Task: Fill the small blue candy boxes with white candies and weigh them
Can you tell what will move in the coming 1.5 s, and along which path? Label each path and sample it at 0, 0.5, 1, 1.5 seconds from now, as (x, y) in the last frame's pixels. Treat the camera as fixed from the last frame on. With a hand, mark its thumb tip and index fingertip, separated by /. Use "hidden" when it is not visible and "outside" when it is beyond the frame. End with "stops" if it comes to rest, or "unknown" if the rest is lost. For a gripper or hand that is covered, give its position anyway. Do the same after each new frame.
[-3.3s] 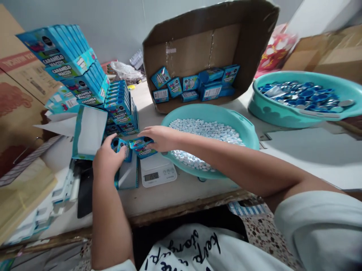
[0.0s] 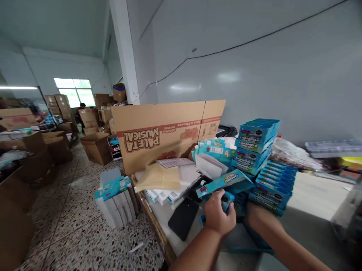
small blue candy box: (227, 201) (228, 202) (232, 202) (300, 265)
small blue candy box: (242, 205) (249, 215) (258, 228) (258, 228)
left hand: (230, 205)/(224, 190) (234, 206)/(226, 191) (236, 207)/(231, 193) outside/(312, 243)

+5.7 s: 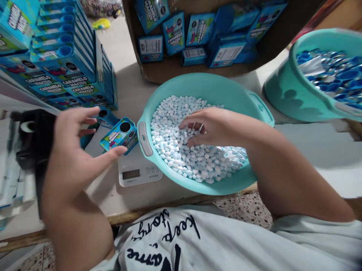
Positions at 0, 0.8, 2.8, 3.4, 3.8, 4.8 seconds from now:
handful of white candies: hidden (163, 104) hidden (142, 115) hidden hidden
left hand: (127, 153)/(98, 112) (105, 134)/(98, 114) (120, 139)/(120, 119) (127, 140)/(118, 122) (124, 137)/(119, 123) (129, 140)/(118, 117)
right hand: (186, 142)/(180, 130) (149, 111)/(152, 116) (152, 119)/(161, 124) (121, 121)/(121, 125) (118, 130)/(114, 132) (132, 115)/(141, 120)

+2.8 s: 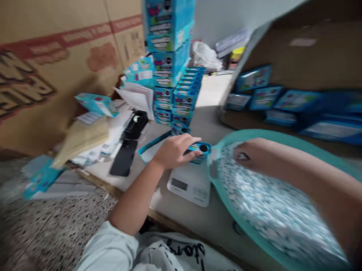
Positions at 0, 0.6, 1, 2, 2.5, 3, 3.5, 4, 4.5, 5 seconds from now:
handful of white candies: hidden (237, 148) hidden hidden hidden hidden (211, 152) hidden hidden hidden
left hand: (204, 155)/(201, 141) (205, 159)/(203, 143) (204, 155)/(203, 143) (205, 158)/(200, 139) (206, 158)/(204, 140) (205, 157)/(206, 142) (206, 158)/(206, 143) (206, 156)/(200, 144) (204, 154)/(201, 149) (204, 158)/(206, 142)
right hand: (226, 153)/(235, 162) (217, 144)/(213, 147) (208, 149)/(201, 148) (225, 144)/(221, 150) unknown

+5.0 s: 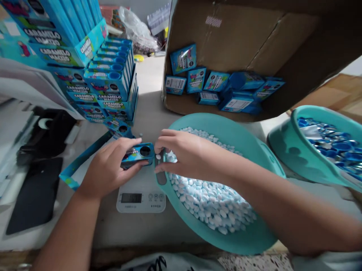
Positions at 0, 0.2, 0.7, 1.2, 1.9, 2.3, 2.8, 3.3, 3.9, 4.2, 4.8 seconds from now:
right hand: (158, 165)/(159, 154) (160, 154)/(162, 160) (155, 138)/(148, 136) (179, 152)/(178, 152) (182, 156)/(183, 158) (186, 150)/(184, 154) (153, 149)/(150, 151) (158, 143)/(152, 146) (175, 157)/(177, 153) unknown

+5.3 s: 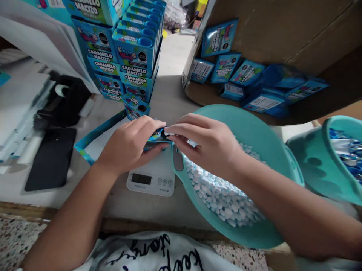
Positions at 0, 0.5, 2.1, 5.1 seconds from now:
handful of white candies: (167, 135) hidden hidden (199, 149)
right hand: (175, 133)/(162, 133) (171, 136)/(160, 135) (197, 153)/(200, 153) (193, 154)/(195, 148)

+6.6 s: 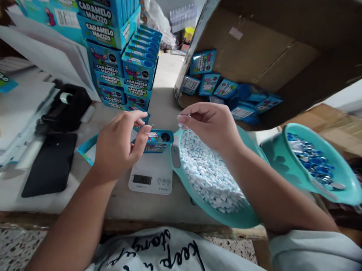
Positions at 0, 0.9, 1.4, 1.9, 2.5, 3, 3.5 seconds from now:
right hand: (174, 117)/(177, 120) (162, 135)/(156, 132) unknown

